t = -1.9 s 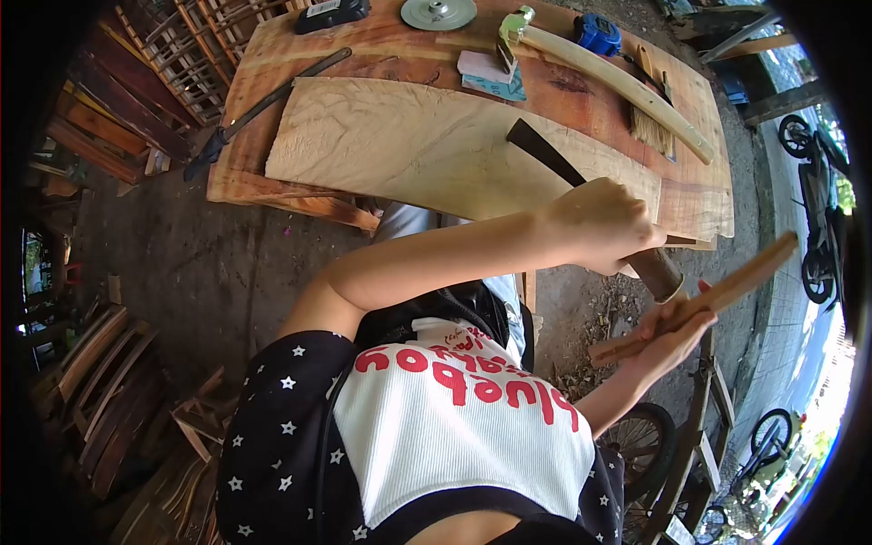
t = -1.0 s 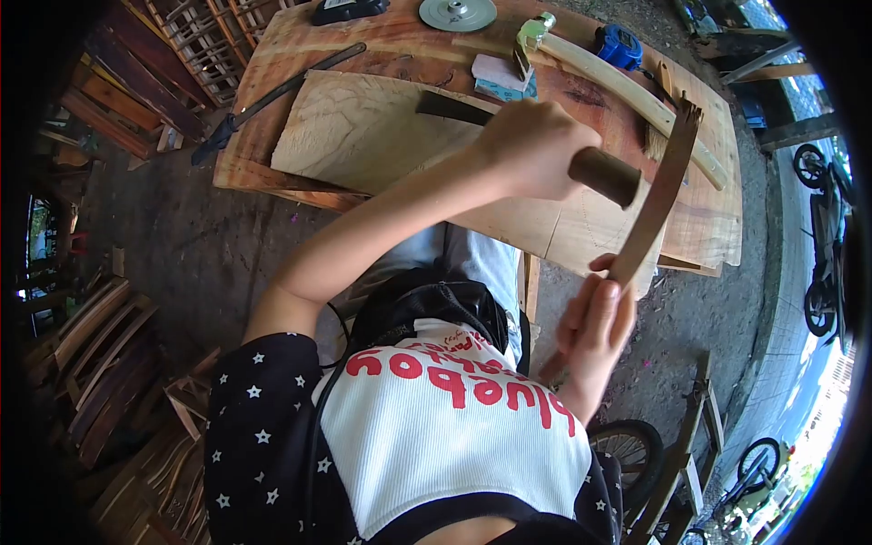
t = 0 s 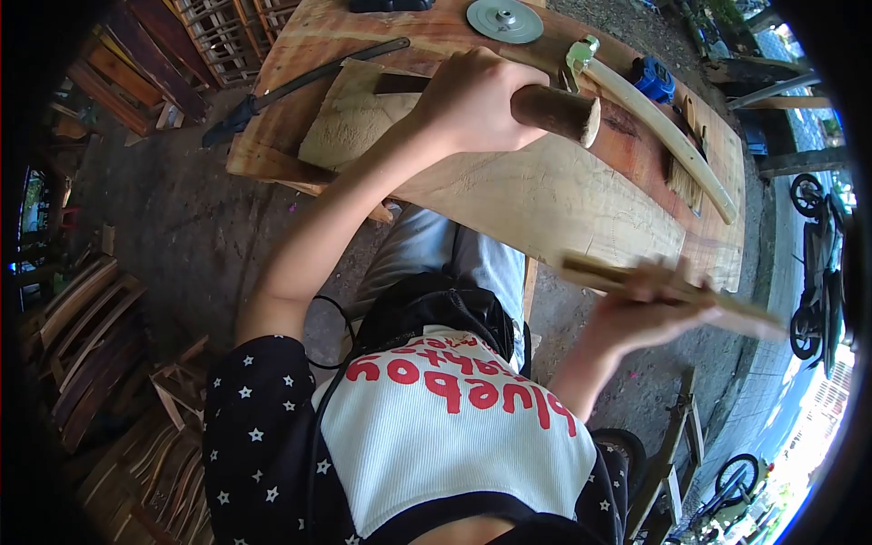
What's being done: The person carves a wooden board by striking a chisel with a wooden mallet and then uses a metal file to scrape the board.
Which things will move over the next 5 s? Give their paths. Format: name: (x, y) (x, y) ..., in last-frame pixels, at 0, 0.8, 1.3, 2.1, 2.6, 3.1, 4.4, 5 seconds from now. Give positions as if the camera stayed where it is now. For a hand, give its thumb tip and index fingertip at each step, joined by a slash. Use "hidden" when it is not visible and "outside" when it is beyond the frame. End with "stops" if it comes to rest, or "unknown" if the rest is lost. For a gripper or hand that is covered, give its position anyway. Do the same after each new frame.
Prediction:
wooden-handled chisel: (418, 84) (408, 91) (619, 206) (568, 170) (495, 124) (417, 96) (425, 100) (599, 212)
wooden stick mallet: (674, 293) (668, 239) (730, 416) (697, 393) (644, 268) (693, 269) (678, 266) (717, 414)
left hand: (544, 118)/(542, 99) (539, 124)/(539, 102) (674, 282)/(676, 275) (647, 239)/(655, 224) (600, 178)/(596, 167) (546, 135)/(544, 105) (571, 160)/(570, 139) (658, 287)/(661, 278)
right hand: (718, 307)/(691, 272) (666, 256)/(654, 226) (737, 423)/(746, 395) (699, 395)/(704, 359) (653, 312)/(645, 288) (681, 292)/(657, 264) (665, 287)/(642, 270) (726, 412)/(722, 388)

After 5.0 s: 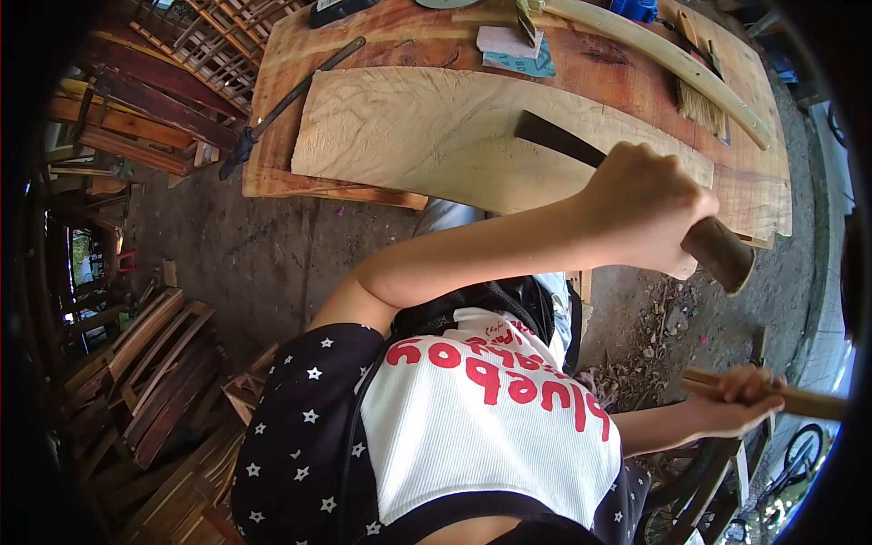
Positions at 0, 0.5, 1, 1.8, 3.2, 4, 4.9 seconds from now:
wooden-handled chisel: (589, 155) (519, 121) (469, 106) (364, 97) (323, 114) (602, 167) (496, 116)
wooden stick mallet: (770, 396) (755, 380) (649, 246) (547, 186) (692, 205) (766, 461) (766, 360)
left hand: (680, 235)/(681, 223) (642, 178)/(640, 162) (588, 135)/(579, 118) (483, 87)/(472, 69) (460, 94)/(450, 62) (681, 254)/(690, 234) (619, 157)/(618, 141)
right hand: (781, 394)/(776, 362) (770, 381)/(767, 342) (665, 297)/(625, 289) (627, 262)/(613, 222) (690, 216)/(653, 179) (778, 481)/(795, 435) (765, 364)/(750, 323)

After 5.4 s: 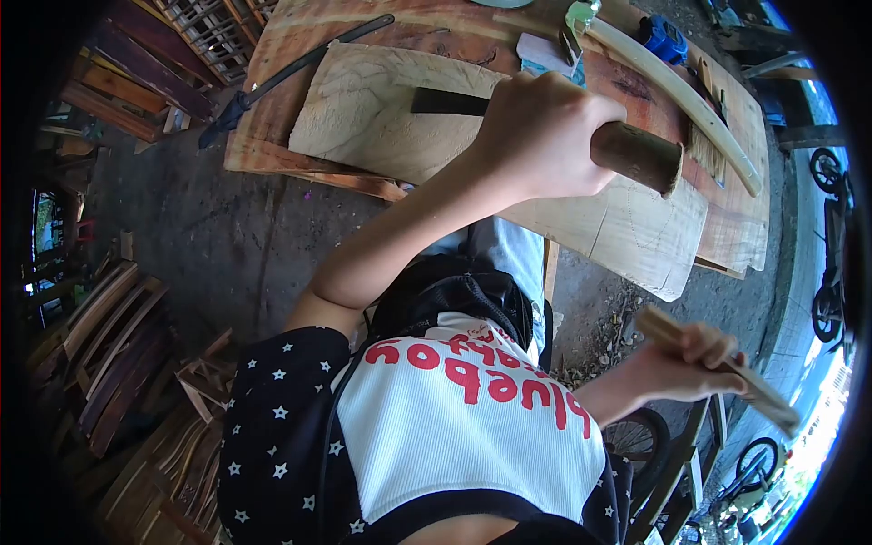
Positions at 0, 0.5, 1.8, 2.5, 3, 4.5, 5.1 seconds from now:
wooden-handled chisel: (477, 106) (397, 80) (626, 226) (585, 176) (523, 137) (336, 78) (532, 130)
wooden stick mallet: (722, 365) (601, 219) (733, 347) (732, 373) (744, 385) (681, 227) (706, 309)
left hand: (603, 150)/(595, 135) (534, 86)/(521, 67) (661, 317)/(671, 307) (663, 254)/(669, 238) (620, 200)/(632, 175) (474, 61)/(456, 47) (638, 217)/(646, 196)
right hand: (742, 357)/(728, 318) (624, 254)/(612, 238) (728, 359)/(714, 332) (723, 395)/(710, 369) (745, 395)/(740, 356) (660, 242)/(626, 221) (705, 321)/(683, 296)

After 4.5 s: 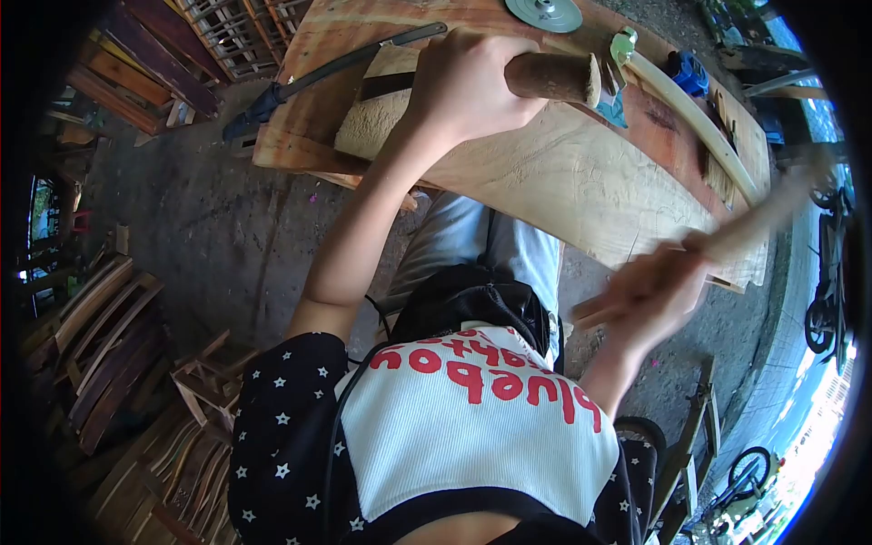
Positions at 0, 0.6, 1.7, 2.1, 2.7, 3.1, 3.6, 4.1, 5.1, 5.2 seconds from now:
wooden-handled chisel: (405, 80) (591, 157) (581, 181) (515, 137) (446, 109) (418, 101) (401, 96) (655, 267) (584, 187) (558, 172)
wooden stick mallet: (711, 251) (719, 318) (683, 316) (655, 278) (746, 364) (737, 340) (654, 273) (731, 363) (684, 323) (732, 379)
left hand: (544, 86)/(527, 69) (673, 240)/(681, 222) (653, 235)/(658, 224) (625, 182)/(620, 171) (577, 139)/(574, 118) (549, 122)/(544, 94) (534, 100)/(523, 79) (684, 349)/(689, 339) (654, 245)/(659, 234) (636, 225)/(640, 211)
right hand: (695, 262)/(666, 243) (719, 329)/(699, 307) (680, 365)/(664, 349) (667, 335)/(642, 314) (751, 372)/(741, 340) (749, 349)/(744, 317) (675, 300)/(663, 276) (715, 378)/(701, 350) (681, 359)/(670, 339) (724, 390)/(713, 359)

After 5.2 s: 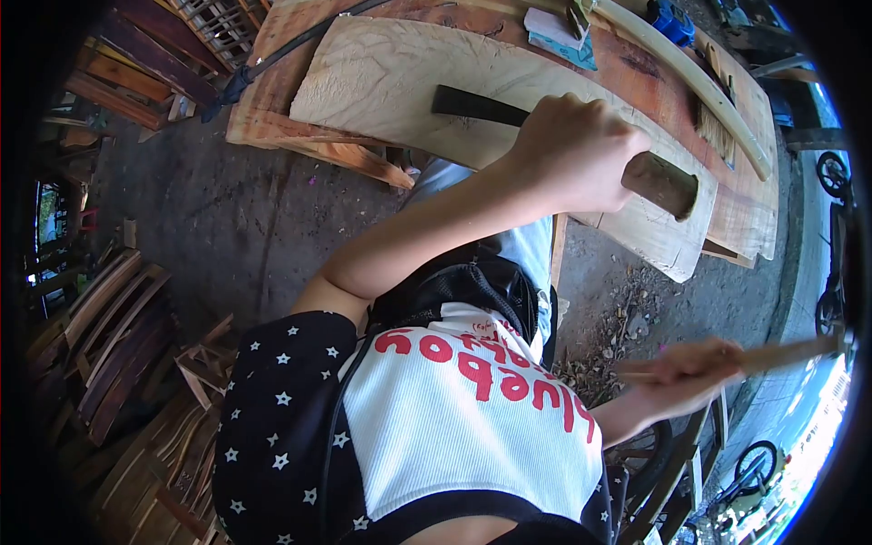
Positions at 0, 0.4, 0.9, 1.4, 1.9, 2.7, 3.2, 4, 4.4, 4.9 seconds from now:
wooden-handled chisel: (514, 116) (470, 93) (409, 74) (369, 69) (331, 68) (626, 215) (573, 171) (449, 107) (394, 96) (357, 90)
wooden stick mallet: (738, 362) (726, 314) (743, 333) (681, 270) (516, 120) (724, 485) (730, 447) (754, 385) (756, 365) (678, 257)
left hand: (612, 172)/(615, 155) (594, 133)/(587, 121) (532, 89)/(532, 73) (486, 69)/(484, 56) (455, 54)/(450, 33) (675, 302)/(685, 293) (651, 250)/(658, 233) (571, 158)/(576, 140) (527, 134)/(517, 116) (480, 105)/(476, 81)
right hand: (730, 375)/(716, 337) (698, 336)/(692, 305) (748, 347)/(738, 292) (715, 308)/(702, 261) (560, 149)/(527, 158) (733, 497)/(744, 459) (736, 455)/(742, 417) (769, 411)/(771, 364) (769, 391)/(766, 331) (664, 267)/(633, 226)

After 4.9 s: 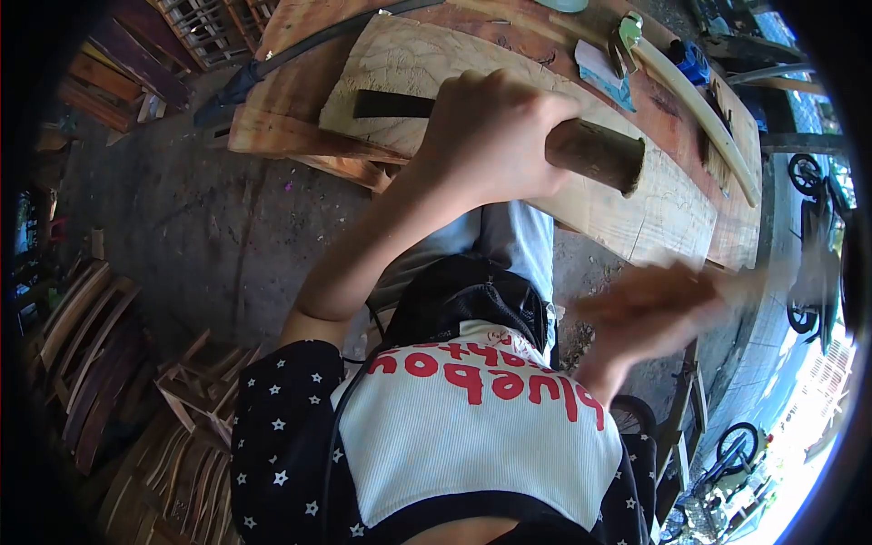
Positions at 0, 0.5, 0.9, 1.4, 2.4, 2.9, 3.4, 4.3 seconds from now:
wooden-handled chisel: (422, 108) (386, 85) (634, 258) (631, 248) (514, 147) (465, 119) (406, 94) (600, 210)
wooden stick mallet: (708, 293) (594, 199) (715, 342) (692, 401) (730, 362) (743, 370) (713, 339) (713, 340)
left hand: (558, 147)/(557, 122) (479, 94)/(480, 61) (667, 342)/(681, 333) (683, 314)/(687, 304) (609, 215)/(617, 197) (594, 178)/(593, 161) (547, 137)/(549, 107) (649, 304)/(666, 295)
right hand: (698, 301)/(675, 266) (608, 248)/(558, 256) (697, 363)/(678, 331) (700, 423)/(687, 386) (740, 379)/(726, 339) (752, 388)/(752, 347) (736, 353)/(713, 319) (705, 357)/(682, 332)

